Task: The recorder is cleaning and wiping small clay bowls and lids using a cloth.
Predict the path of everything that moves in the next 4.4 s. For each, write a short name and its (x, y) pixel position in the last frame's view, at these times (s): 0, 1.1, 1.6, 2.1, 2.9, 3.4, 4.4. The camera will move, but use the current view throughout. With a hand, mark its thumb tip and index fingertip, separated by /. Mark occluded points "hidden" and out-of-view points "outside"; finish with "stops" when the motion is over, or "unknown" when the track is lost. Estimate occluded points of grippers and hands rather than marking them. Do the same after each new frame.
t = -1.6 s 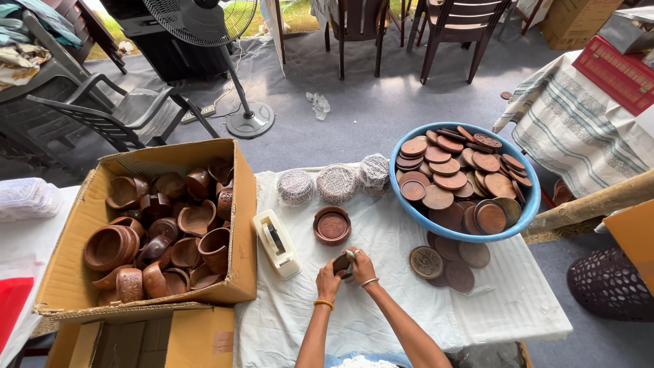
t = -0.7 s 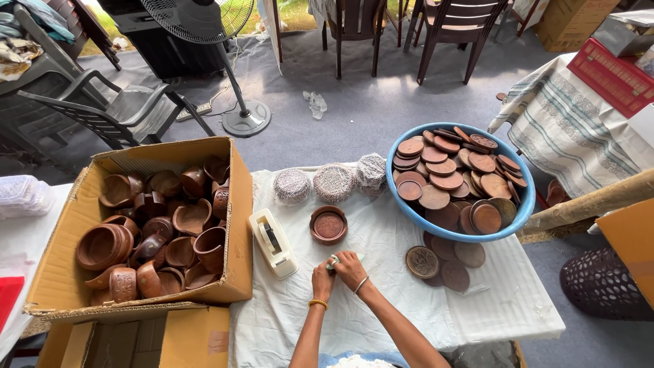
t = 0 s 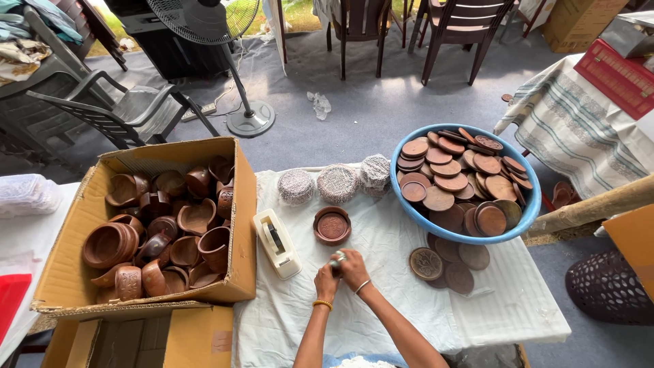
light green wiping cloth: (336, 261) (354, 265) (360, 251) (336, 280) (343, 264) (347, 264) (347, 277)
left hand: (336, 271)/(336, 261) (345, 269)/(337, 259) (335, 265)/(342, 269) (323, 260)/(343, 270) (320, 265)/(339, 266) (316, 266)/(341, 265) (314, 264)/(339, 262)
right hand: (339, 262)/(333, 252) (351, 255)/(349, 252) (357, 255)/(364, 245) (346, 284)/(338, 275) (335, 274)/(339, 253) (337, 276)/(342, 255) (335, 296)/(329, 273)

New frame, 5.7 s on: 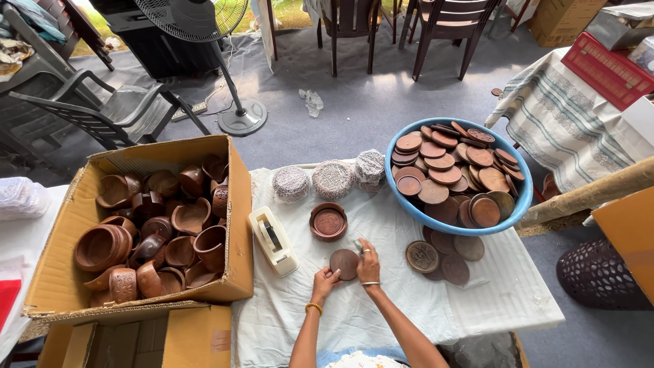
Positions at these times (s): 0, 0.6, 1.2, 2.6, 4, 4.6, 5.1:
light green wiping cloth: (360, 246) (334, 257) (334, 257) (333, 259) (348, 258) (352, 258) (353, 256)
left hand: (341, 269)/(341, 265) (318, 258)/(336, 268) (320, 259)/(335, 270) (317, 255)/(336, 277) (336, 267)/(339, 269) stops
right hand: (358, 253)/(359, 237) (326, 272)/(330, 246) (328, 273)/(330, 248) (325, 273)/(331, 248) (348, 265)/(345, 259) (355, 262)/(352, 257) (355, 261)/(353, 255)

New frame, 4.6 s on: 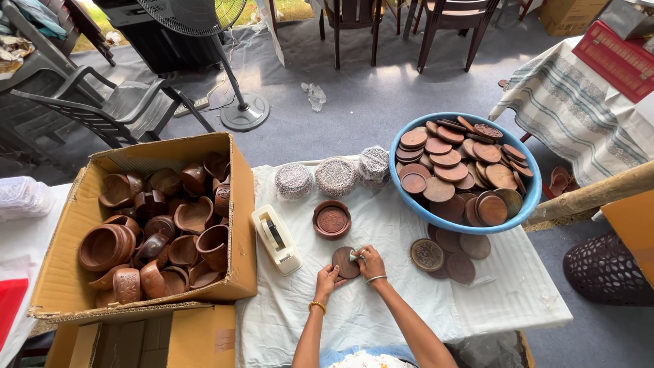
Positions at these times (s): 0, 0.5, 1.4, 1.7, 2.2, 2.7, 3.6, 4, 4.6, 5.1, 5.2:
light green wiping cloth: (355, 255) (356, 253) (350, 256) (345, 264) (340, 268) (340, 265) (356, 261) (361, 266) (360, 265) (358, 253) (361, 252)
left hand: (339, 264)/(342, 266) (338, 263)/(343, 264) (338, 262)/(343, 264) (338, 263)/(343, 264) (326, 256)/(340, 263) (324, 256)/(339, 263) (320, 254)/(341, 263) (325, 252)/(343, 264) (321, 254)/(342, 265) (329, 253)/(344, 261) (327, 254)/(345, 262)
right hand: (357, 259)/(354, 254) (358, 258)/(355, 252) (351, 261)/(347, 256) (348, 266)/(344, 262) (341, 272)/(338, 266) (345, 268)/(336, 261) (335, 282)/(330, 259) (347, 288)/(340, 264) (348, 291)/(340, 266) (336, 270)/(333, 247) (338, 264)/(338, 242)

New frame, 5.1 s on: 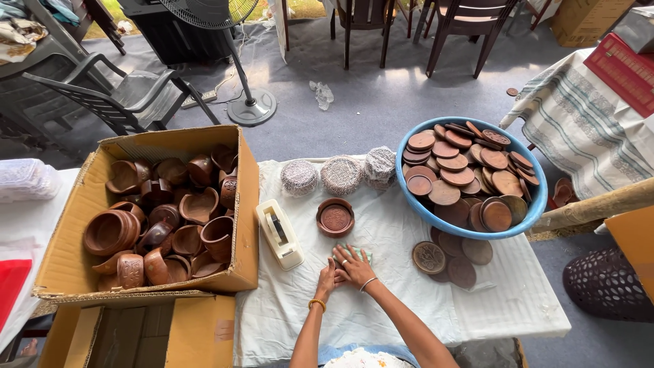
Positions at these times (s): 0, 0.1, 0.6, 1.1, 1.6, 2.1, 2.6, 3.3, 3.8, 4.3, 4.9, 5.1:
light green wiping cloth: (359, 256) (361, 255) (379, 264) (350, 254) (350, 253) (345, 253) (336, 259) (360, 262) (340, 257) (340, 257) (353, 260) (355, 270)
left hand: (330, 254)/(343, 263) (327, 255)/(345, 264) (348, 272)/(345, 260) (346, 271)/(335, 252) (348, 273)/(339, 255) (346, 272)/(338, 253) (347, 270)/(341, 256) (346, 267)/(338, 256) (347, 268)/(344, 260) (349, 270)/(344, 259) (345, 266)/(339, 258) (344, 264)/(338, 256)
right hand: (335, 271)/(333, 249) (337, 266)/(339, 243) (350, 278)/(351, 254) (339, 271)/(334, 251) (348, 267)/(337, 250) (339, 269)/(329, 250) (338, 263)/(328, 252) (360, 261)/(361, 257) (346, 259)/(339, 250) (345, 262)/(338, 253) (354, 265)/(355, 252) (354, 267)/(358, 260)

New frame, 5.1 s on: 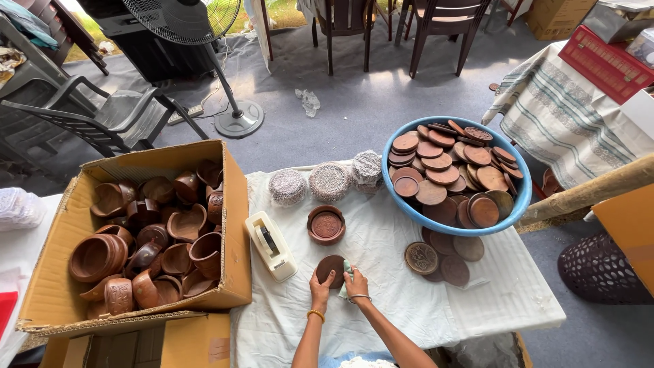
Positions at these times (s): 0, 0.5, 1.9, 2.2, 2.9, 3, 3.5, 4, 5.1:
dark brown clay disc lid: (330, 271) (330, 266) (325, 223) (331, 224) stops
light green wiping cloth: (346, 274) (342, 297) (343, 303) (373, 292) (501, 186) (500, 178) (491, 177) (466, 186) (359, 270)
light brown clay disc lid: (483, 212) (483, 212) (483, 212) (483, 212) (483, 212) (483, 212) (467, 198) (448, 183) (355, 275)
left hand: (334, 269)/(328, 261) (334, 264)/(326, 260) (332, 235)/(329, 221) (352, 258)/(338, 236) (362, 267)/(351, 249) (361, 267)/(352, 249) (361, 265)/(351, 248) (363, 268)/(356, 252) (348, 272)/(356, 274)
right hand: (345, 271)/(349, 263) (337, 280)/(345, 287) (337, 287)/(347, 293) (368, 275)/(367, 280) (491, 187)/(504, 182) (492, 177)/(508, 169) (483, 181)/(499, 178) (459, 181)/(466, 187) (362, 270)/(358, 262)

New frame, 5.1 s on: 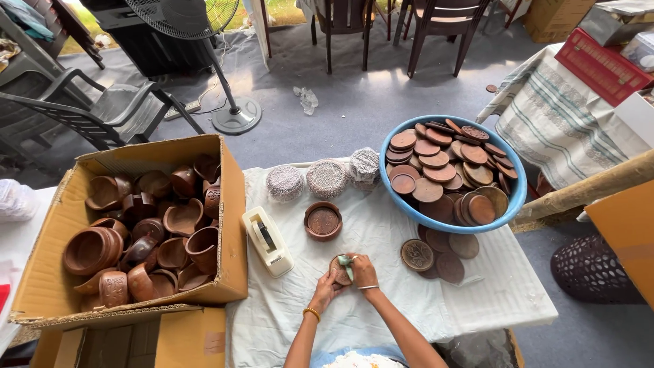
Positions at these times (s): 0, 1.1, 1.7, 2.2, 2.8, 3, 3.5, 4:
light green wiping cloth: (345, 265) (340, 260) (342, 258) (340, 261) (337, 262) (336, 255) (344, 260) (345, 253)
left hand: (334, 267)/(343, 269) (316, 262)/(336, 265) (316, 263)/(335, 266) (307, 264)/(328, 259) (311, 265)/(331, 261) (312, 264)/(334, 270) (322, 265)/(332, 263) (322, 267)/(331, 262)
right hand: (348, 265)/(345, 257) (344, 262)/(338, 255) (332, 275)/(336, 253) (330, 284)/(332, 258) (329, 287)/(330, 258) (324, 273)/(334, 249) (345, 268)/(337, 257) (331, 275)/(334, 252)

